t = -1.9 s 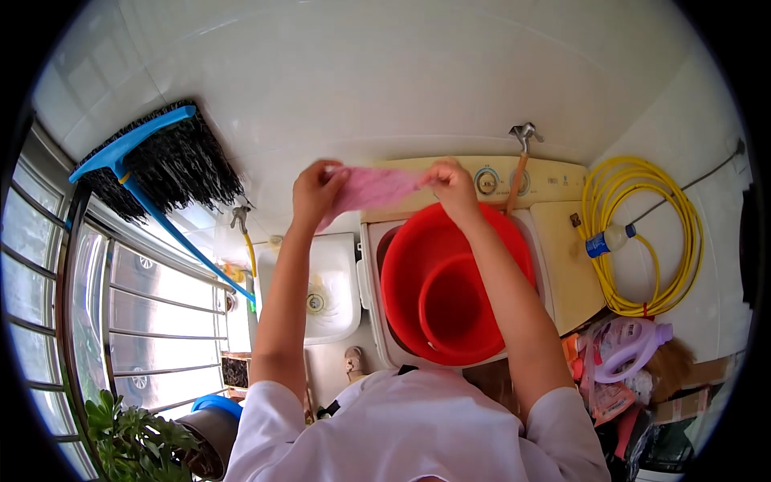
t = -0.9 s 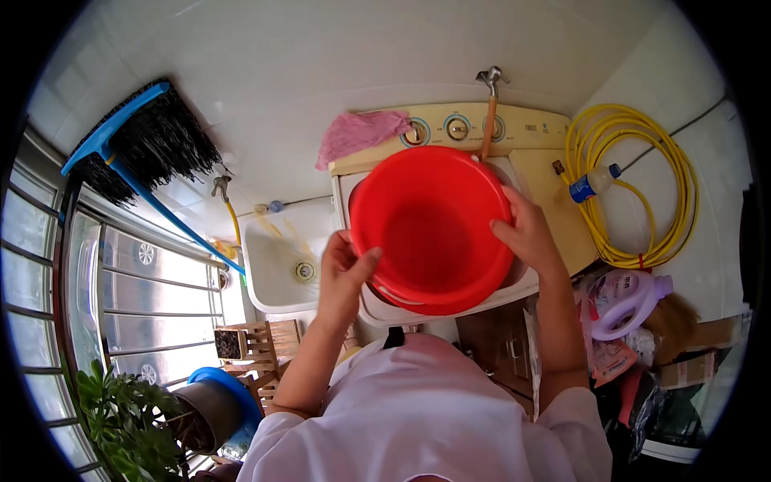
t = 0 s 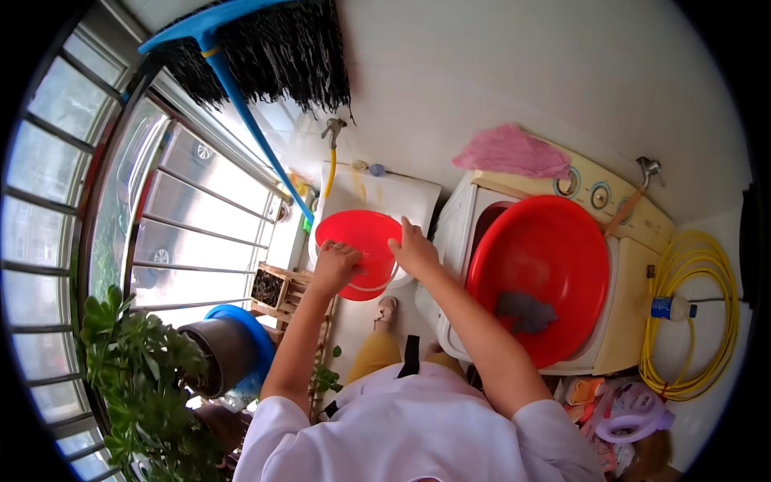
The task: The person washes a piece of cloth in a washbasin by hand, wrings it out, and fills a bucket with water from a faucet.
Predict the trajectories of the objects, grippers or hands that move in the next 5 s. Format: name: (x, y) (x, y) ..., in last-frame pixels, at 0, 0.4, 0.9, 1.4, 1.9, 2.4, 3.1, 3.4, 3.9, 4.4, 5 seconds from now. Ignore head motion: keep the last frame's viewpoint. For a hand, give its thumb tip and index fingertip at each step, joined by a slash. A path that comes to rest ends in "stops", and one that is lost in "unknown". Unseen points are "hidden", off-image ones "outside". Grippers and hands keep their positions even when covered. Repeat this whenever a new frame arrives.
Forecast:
small red bucket: (359, 251) (361, 259) (346, 261) (333, 242) (327, 215) (327, 221) (334, 221) (340, 227) (333, 228) (346, 246) (346, 263)
left hand: (362, 270)/(355, 261) (366, 262)/(362, 253) (361, 253)/(355, 242) (338, 245)/(332, 237) (324, 232)/(324, 227) (324, 235)/(324, 233) (329, 241)/(326, 240) (330, 246)/(328, 244) (332, 241)/(332, 239) (352, 234)/(342, 233) (357, 242)/(348, 236)
right hand: (395, 242)/(408, 219) (392, 287)/(394, 256) (396, 274)/(393, 254) (324, 149)/(344, 132) (334, 134)/(337, 123) (359, 158)/(353, 137) (383, 298)/(377, 288) (394, 300)/(386, 288) stops

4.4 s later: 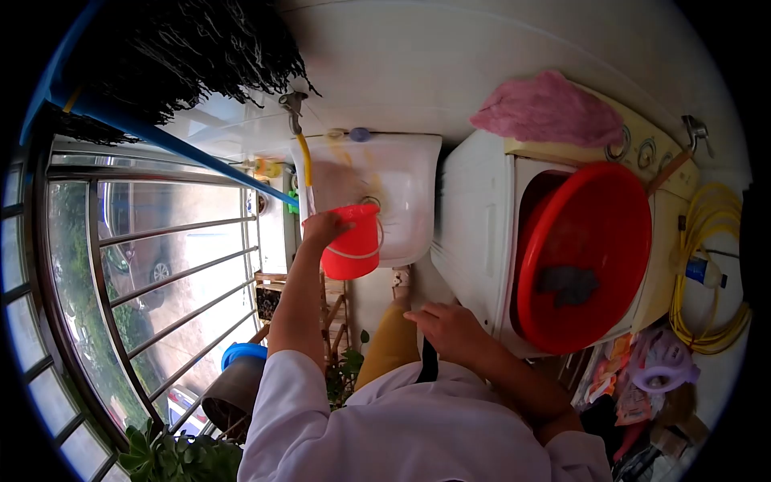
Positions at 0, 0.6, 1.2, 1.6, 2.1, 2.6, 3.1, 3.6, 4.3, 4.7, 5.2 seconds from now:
pink cloth: (547, 112) (547, 112) (547, 112) (547, 112) (547, 112) (547, 112) (547, 112) (547, 112) (547, 112) (547, 112) (537, 144)
small red bucket: (347, 240) (352, 260) (321, 231) (314, 226) (350, 244) (343, 225) (344, 230) (324, 213) (322, 212) (329, 211) (331, 198)
left hand: (351, 227)/(337, 227) (359, 235)/(346, 229) (332, 243)/(319, 239) (329, 241)/(321, 239) (340, 239)/(330, 238) (324, 215)/(320, 217) (335, 224)/(331, 224) (336, 236)/(332, 235) (334, 239)/(333, 238) (297, 149)/(280, 129) (499, 148)/(493, 127)
right hand: (425, 326)/(413, 316) (428, 325)/(417, 315) (434, 331)/(421, 320) (433, 328)/(419, 319) (434, 328)/(420, 317) (432, 325)/(420, 314) (429, 323)/(421, 312) (385, 284)/(384, 269) (348, 218)/(354, 216) (348, 213)/(353, 205) (356, 210)/(358, 206)

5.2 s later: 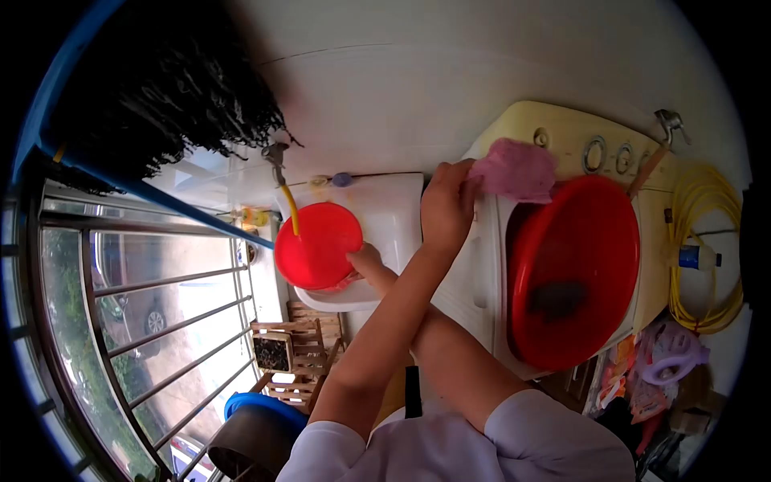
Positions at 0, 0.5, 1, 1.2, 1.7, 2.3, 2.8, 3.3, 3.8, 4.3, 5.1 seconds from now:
pink cloth: (516, 171) (302, 263) (325, 254) (325, 254) (325, 254) (343, 315) (537, 442) (599, 330) hidden hidden (579, 331)
small red bucket: (319, 246) (314, 246) (320, 250) (317, 252) (315, 255) (328, 318) (556, 437) (608, 315) (595, 312) stops
left hand: (478, 183)/(470, 162) (306, 268)/(299, 259) (298, 157)/(260, 153) (293, 156)/(265, 161) (291, 158)/(266, 161) (280, 227)/(258, 198) (516, 458)/(516, 428) (577, 296)/(583, 282) (565, 297)/(569, 285) stops
right hand: (345, 255)/(347, 251) (338, 253)/(345, 256) (335, 254)/(342, 251) (330, 252)/(339, 259) (329, 255)/(337, 258) (370, 312)/(373, 304) (614, 388)/(607, 374) (640, 300)/(640, 289) (578, 281)/(575, 278) (554, 319)/(546, 309) (573, 348)/(563, 344)

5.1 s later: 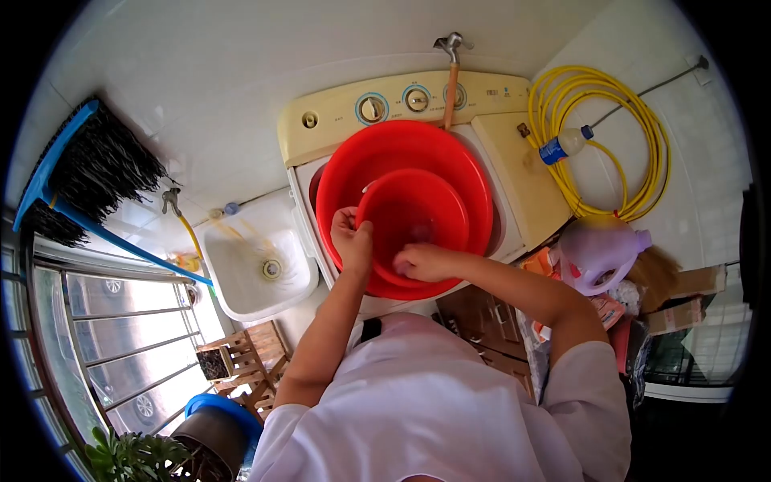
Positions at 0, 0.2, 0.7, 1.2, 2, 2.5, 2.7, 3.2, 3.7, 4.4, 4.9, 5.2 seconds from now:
pink cloth: (410, 251) (409, 245) (407, 233) (405, 221) (398, 253) hidden hidden hidden (429, 208) (411, 222) (424, 225) (416, 250)
left hand: (367, 221)/(361, 213) (366, 222)/(359, 213) (366, 221)/(361, 213) (366, 221)/(359, 208) (373, 201)/(371, 194) (373, 203)/(368, 197) (374, 203)/(367, 197) (373, 207)/(364, 200) (414, 234)/(408, 202) (413, 205)/(411, 200) (404, 236)/(422, 215) (413, 241)/(440, 213)
right hand: (411, 268)/(402, 268) (384, 222)/(378, 216) (378, 243)/(374, 240) (410, 229)/(413, 216) (394, 256)/(387, 254) (405, 241)/(409, 238) (380, 249)/(380, 246) (409, 247)/(410, 245) (456, 193)/(444, 193) (407, 230)/(402, 222) (418, 223)/(411, 217) (411, 243)/(405, 240)

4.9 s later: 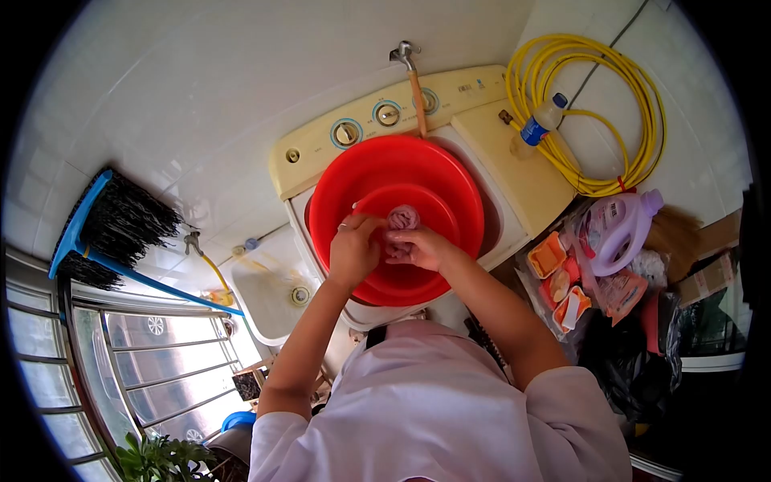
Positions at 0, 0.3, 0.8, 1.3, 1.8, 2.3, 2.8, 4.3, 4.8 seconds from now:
pink cloth: (401, 231) (399, 256) hidden hidden hidden (387, 239) (402, 216) (574, 181) (574, 181)
small red bucket: (406, 241) (406, 241) (406, 241) (406, 241) (406, 241) (406, 241) (406, 241) (397, 219) (237, 277)
left hand: (382, 245)/(395, 222) (394, 248)/(412, 217) (396, 236)/(394, 231) (398, 242)/(396, 243) (409, 252)/(405, 250) (406, 254)/(402, 247) (395, 227)/(395, 207) (347, 234)/(339, 224) (192, 318)/(183, 311)
right hand: (396, 230)/(391, 226) (394, 251)/(389, 248) (390, 264)/(390, 252) (410, 241)/(411, 236) (395, 233)/(401, 231) (393, 235)/(398, 232) (426, 216)/(422, 204) (446, 212)/(455, 184) (294, 304)/(276, 299)

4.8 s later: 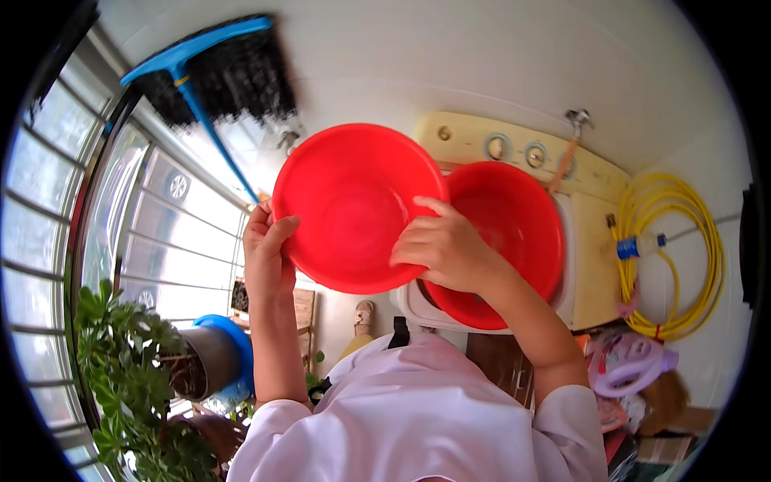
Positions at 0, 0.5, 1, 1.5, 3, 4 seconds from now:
small red bucket: (360, 208) (314, 267) (331, 277) (331, 272) (286, 217) (306, 221)
left hand: (293, 218)/(284, 204) (279, 266)/(280, 262) (301, 261)/(301, 259) (300, 253)/(298, 252) (292, 144)/(279, 133) (289, 213)/(287, 214)
right hand: (411, 269)/(401, 256) (329, 273)/(328, 266) (337, 272)/(339, 265) (329, 255)/(332, 255) (283, 229)/(286, 223) (308, 237)/(307, 233)

